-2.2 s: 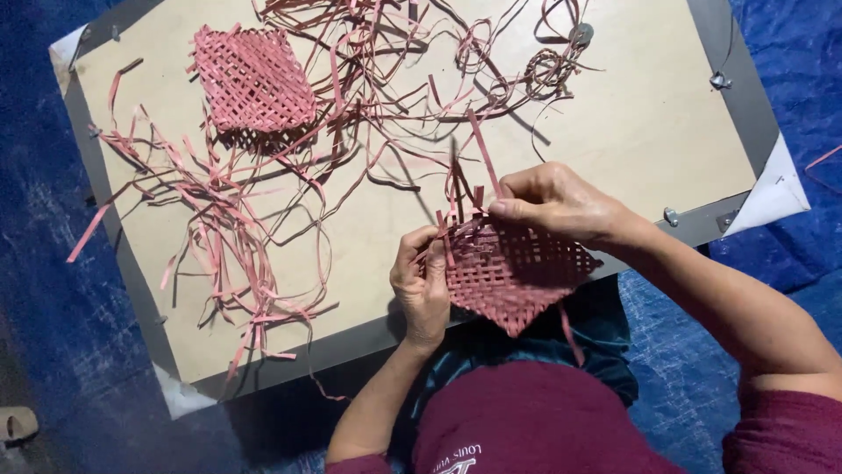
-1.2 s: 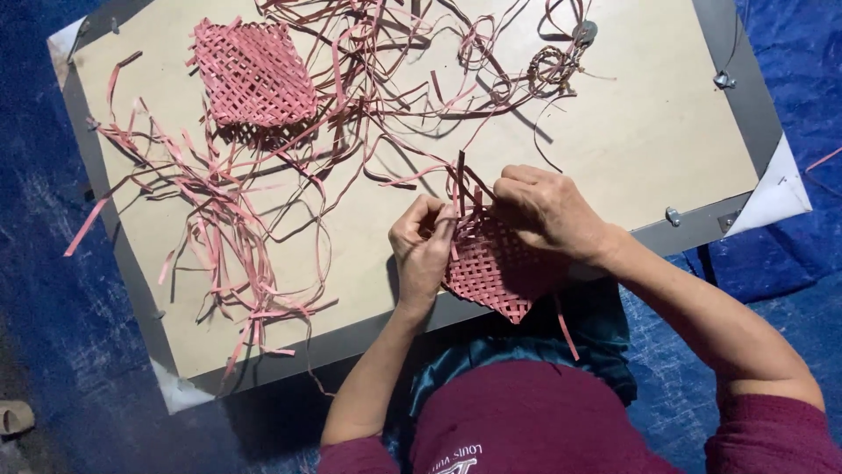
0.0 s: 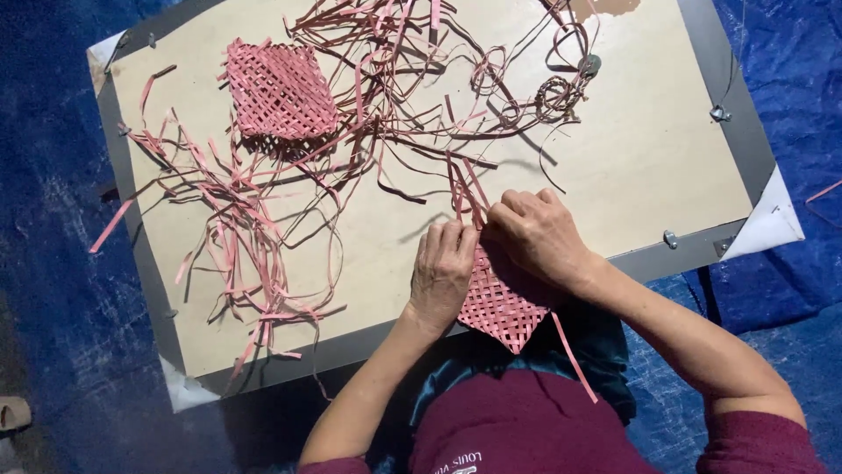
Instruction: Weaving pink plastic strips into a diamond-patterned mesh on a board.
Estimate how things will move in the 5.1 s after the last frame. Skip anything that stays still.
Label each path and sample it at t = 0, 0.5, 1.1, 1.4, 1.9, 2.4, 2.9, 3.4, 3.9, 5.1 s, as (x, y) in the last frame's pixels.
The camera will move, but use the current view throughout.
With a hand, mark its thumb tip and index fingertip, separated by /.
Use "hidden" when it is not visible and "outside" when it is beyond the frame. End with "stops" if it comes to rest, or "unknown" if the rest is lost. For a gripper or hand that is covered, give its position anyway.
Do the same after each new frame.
left hand: (462, 241)/(472, 234) (462, 249)/(470, 229) (456, 269)/(456, 258) (451, 263)/(460, 259) (456, 273)/(460, 260) (473, 271)/(464, 266) (459, 249)/(440, 230) (475, 242)/(469, 240) (478, 244)/(467, 243) (462, 238)/(458, 245)
right hand: (492, 225)/(500, 226) (507, 257)/(506, 237) (509, 256)/(507, 239) (509, 259)/(505, 238) (498, 259)/(504, 238) (499, 224)/(490, 187) (472, 227)/(483, 217) (477, 220)/(481, 212) (486, 210)/(489, 207) (510, 197)/(498, 177)

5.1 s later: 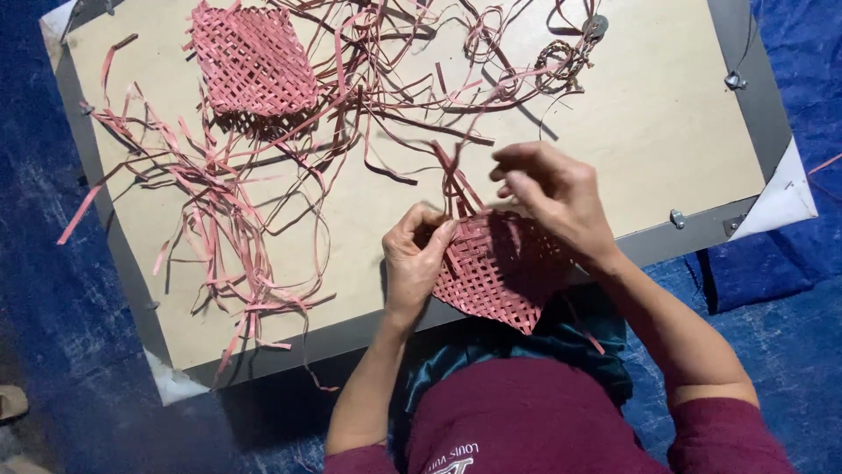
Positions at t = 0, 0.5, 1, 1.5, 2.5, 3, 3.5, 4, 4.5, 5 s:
pink woven mesh with loose strip ends: (501, 269) (498, 273) (493, 270) (491, 271) (500, 269) (507, 270) (507, 271) (509, 272) (512, 273) (520, 272)
left hand: (455, 220)/(450, 227) (457, 223)/(450, 225) (449, 222)/(446, 210) (449, 214)/(441, 206) (455, 219)/(454, 214) (459, 209)/(452, 235) (456, 222)/(455, 238) (457, 227)/(467, 222) (443, 222)/(456, 220) (487, 247)/(469, 230)
right hand: (507, 174)/(493, 153) (473, 210)/(481, 204) (490, 208)/(491, 207) (495, 208)/(500, 216) (471, 213)/(478, 210) (487, 215)/(485, 216) (485, 214)/(487, 222) (495, 217)/(453, 186) (484, 237)/(482, 231) (489, 197)/(503, 195)

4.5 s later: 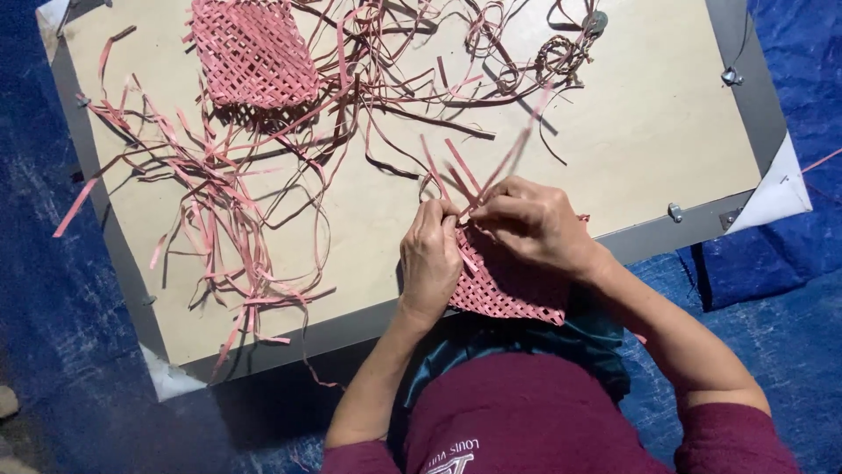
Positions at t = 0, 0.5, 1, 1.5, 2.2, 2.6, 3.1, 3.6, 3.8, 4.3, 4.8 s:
left hand: (443, 216)/(456, 213) (487, 241)/(469, 223) (486, 243)/(468, 228) (466, 220)/(463, 206) (463, 219)/(467, 200) (464, 221)/(465, 203) (465, 220)/(472, 206) (464, 203)/(433, 166) (471, 216)/(430, 169) (500, 233)/(496, 219) (520, 219)/(516, 213)
right hand: (484, 231)/(483, 224) (490, 191)/(504, 189) (505, 201)/(516, 195) (516, 196)/(501, 198) (475, 182)/(482, 173) (471, 185)/(477, 173) (518, 184)/(526, 176) (527, 183)/(534, 182) (511, 202)/(519, 197) (521, 216)/(509, 210) (522, 220)/(520, 217)

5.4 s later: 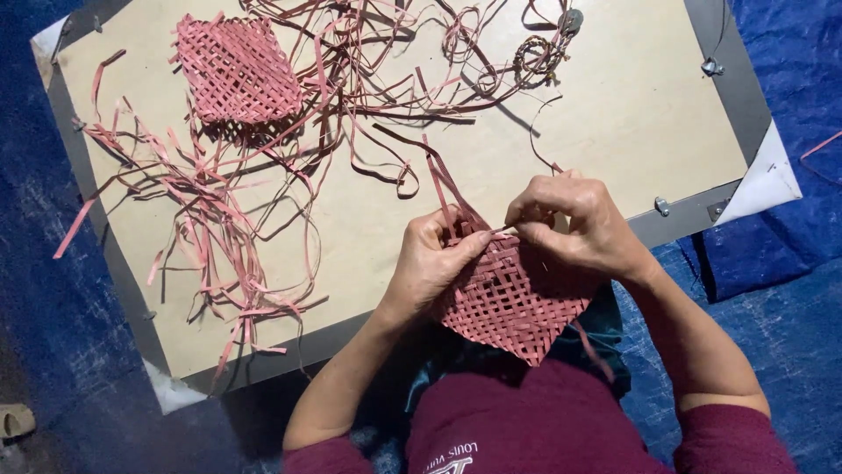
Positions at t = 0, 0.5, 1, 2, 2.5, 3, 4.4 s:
pink woven mesh with loose strip ends: (513, 294) (521, 321) (531, 315) (513, 308) (519, 305) (502, 289) (495, 308)
left hand: (501, 243)/(495, 235) (497, 248)/(495, 240) (502, 264)/(500, 260) (472, 242)/(472, 250) (484, 247)/(482, 241) (481, 246)/(482, 226) (484, 264)/(481, 237)
right hand: (513, 226)/(509, 225) (511, 248)/(511, 246) (514, 264)/(510, 265) (566, 285)/(566, 285) (501, 225)/(492, 234) (480, 232)/(480, 230) (482, 256)/(487, 257)

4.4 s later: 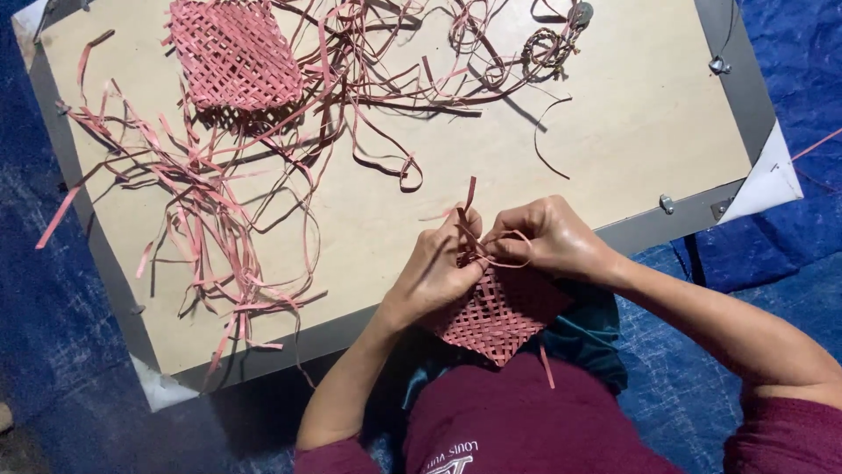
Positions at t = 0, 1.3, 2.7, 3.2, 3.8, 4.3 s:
pink woven mesh with loose strip ends: (497, 304) (506, 306) (511, 300) (511, 304) (517, 310) (512, 294)
left hand: (487, 260)/(485, 233) (495, 256)/(486, 236) (478, 256)/(479, 211) (471, 255)/(475, 233) (512, 263)/(482, 220) (462, 235)/(479, 225)
right hand: (485, 252)/(491, 253) (488, 246)/(488, 257) (531, 279)/(480, 283) (556, 312)/(553, 323) (511, 278)/(505, 227) (493, 234)/(471, 204)

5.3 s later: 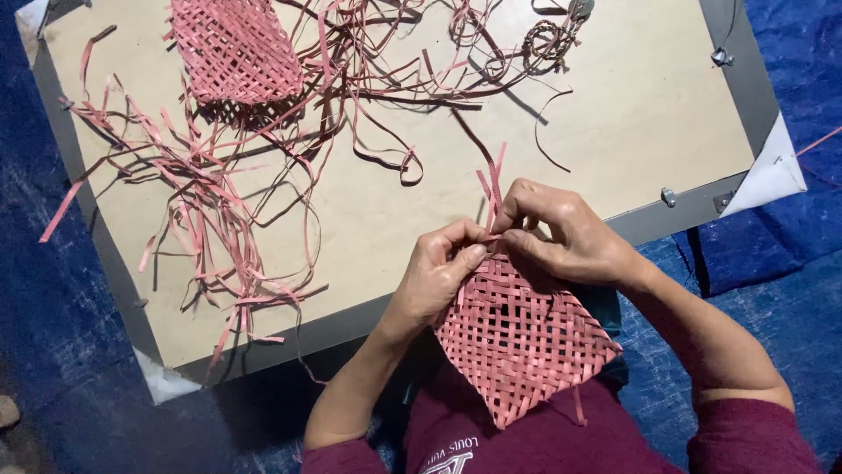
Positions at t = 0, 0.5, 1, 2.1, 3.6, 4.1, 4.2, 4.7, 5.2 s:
pink woven mesh with loose strip ends: (520, 336) (524, 333) (495, 274) (468, 244) (501, 268) (499, 270) (501, 275) (520, 294) (505, 265)
left hand: (488, 247)/(496, 249) (485, 253)/(494, 253) (455, 210)/(450, 218) (400, 195)/(376, 179) (474, 226)/(457, 224) (465, 210)/(465, 220) (465, 212)/(464, 225) (479, 230)/(481, 245) (485, 215)/(482, 222)
right hand: (500, 235)/(498, 230) (507, 242)/(500, 241) (510, 213)/(502, 191) (518, 236)/(507, 236) (590, 193)/(586, 158) (508, 222)/(510, 221) (511, 225)/(510, 223) (515, 213)/(518, 225) (523, 224)/(516, 220)

